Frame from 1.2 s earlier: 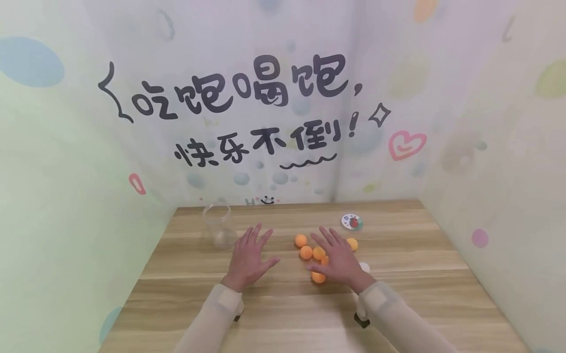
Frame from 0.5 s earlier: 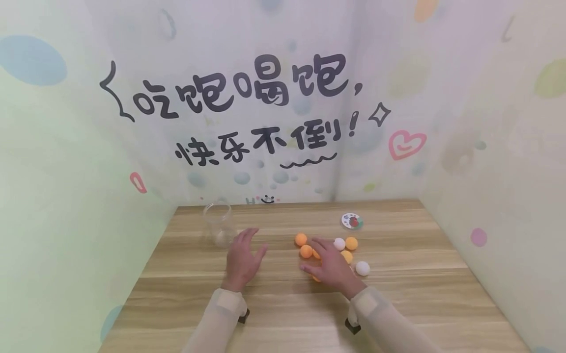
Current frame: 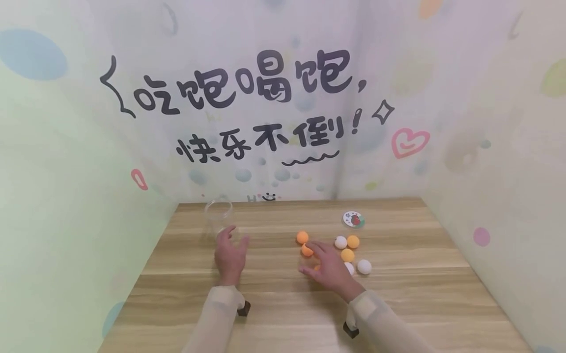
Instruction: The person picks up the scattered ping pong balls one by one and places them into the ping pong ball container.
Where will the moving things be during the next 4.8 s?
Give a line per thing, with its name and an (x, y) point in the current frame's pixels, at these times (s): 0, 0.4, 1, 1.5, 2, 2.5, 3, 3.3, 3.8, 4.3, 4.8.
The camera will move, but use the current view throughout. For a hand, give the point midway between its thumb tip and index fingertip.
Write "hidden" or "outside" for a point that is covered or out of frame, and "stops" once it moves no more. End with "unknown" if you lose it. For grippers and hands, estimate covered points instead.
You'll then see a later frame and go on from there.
clear plastic container: (221, 220) (221, 220) (221, 221) (221, 221) (221, 221) (221, 221) (222, 221) (224, 220) (229, 220) (232, 222) (238, 224)
orange ping pong ball: (318, 271) (318, 271) (318, 271) (318, 271) (306, 278) (305, 277) (308, 274) (309, 271) (310, 267) stops
left hand: (241, 231) (223, 228) (217, 221) (216, 217) (217, 215) (217, 215) (218, 215) (221, 214) (227, 213) (230, 215) (237, 219)
right hand: (302, 256) (302, 259) (306, 268) (310, 275) (307, 277) (306, 278) (306, 276) (308, 274) (308, 270) stops

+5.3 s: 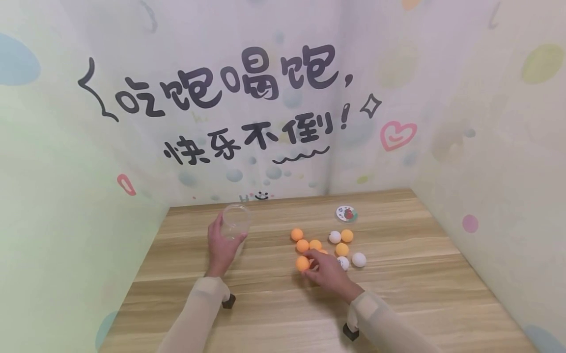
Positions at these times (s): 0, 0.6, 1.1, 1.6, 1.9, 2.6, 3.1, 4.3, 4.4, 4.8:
clear plastic container: (233, 227) (238, 230) (243, 232) (248, 235) (251, 237) (260, 243) (264, 245) (272, 251) stops
orange ping pong ball: (302, 263) (302, 262) (302, 261) (302, 260) (303, 260) (299, 256) (297, 253) (291, 251) stops
left hand: (234, 223) (238, 226) (244, 228) (249, 231) (252, 233) (261, 238) (265, 241) (278, 251) stops
right hand: (301, 264) (301, 263) (302, 262) (301, 261) (301, 260) (297, 256) (296, 253) (291, 250) stops

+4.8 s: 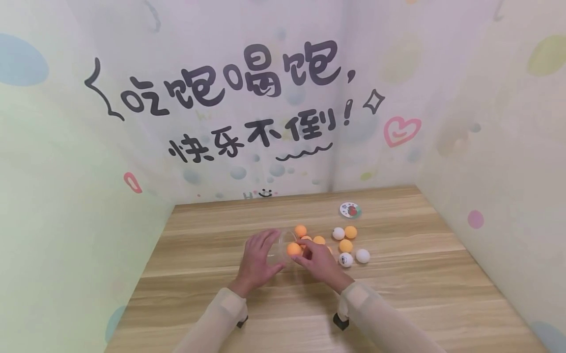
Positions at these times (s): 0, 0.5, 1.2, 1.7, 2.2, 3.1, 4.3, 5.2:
orange ping pong ball: (294, 250) (292, 249) (292, 250) (290, 252) (274, 253) (266, 255) (260, 252) (260, 253)
left hand: (283, 248) (283, 248) (282, 248) (284, 250) (284, 251) (280, 248) (272, 242) (268, 240)
right hand: (293, 250) (291, 250) (291, 250) (290, 252) (291, 254) (298, 250) (314, 246) (318, 249)

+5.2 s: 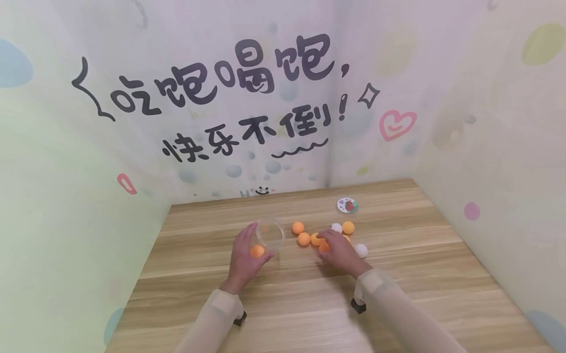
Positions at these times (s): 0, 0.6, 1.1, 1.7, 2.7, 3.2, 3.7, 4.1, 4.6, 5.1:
orange ping pong ball: (324, 246) (324, 250) (323, 252) (321, 251) (312, 246) (307, 245) (302, 241) (297, 239) (292, 237) (286, 241)
right hand: (316, 246) (318, 248) (318, 252) (316, 253) (307, 247) (304, 245) (298, 241) (293, 239) (288, 236) (283, 240)

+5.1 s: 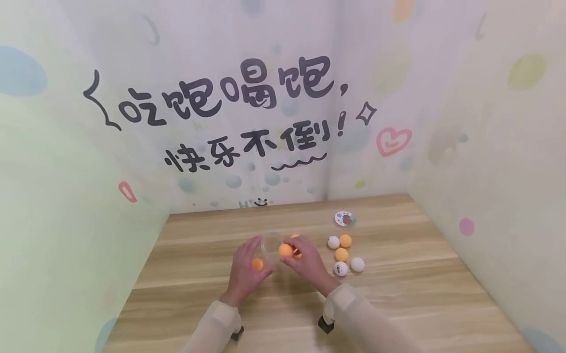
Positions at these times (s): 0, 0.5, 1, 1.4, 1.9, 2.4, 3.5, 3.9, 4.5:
orange ping pong ball: (285, 251) (284, 251) (283, 251) (283, 251) (281, 252) (280, 255) (265, 261) stops
right hand: (281, 250) (280, 250) (280, 249) (279, 250) (278, 250) (277, 251) (284, 251) (291, 252) (297, 254)

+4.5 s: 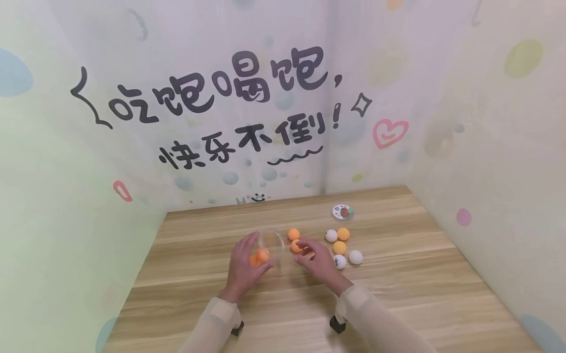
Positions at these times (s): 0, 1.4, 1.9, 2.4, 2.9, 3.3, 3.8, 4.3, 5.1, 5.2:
white ping pong ball with logo: (340, 262) (340, 262) (340, 262) (340, 262) (340, 262) (338, 258) (334, 261) (332, 262) (325, 259) (325, 259)
right hand: (295, 250) (314, 253) (320, 252) (325, 250) (329, 251) (328, 254) (329, 258) (327, 261) (321, 258) (320, 258)

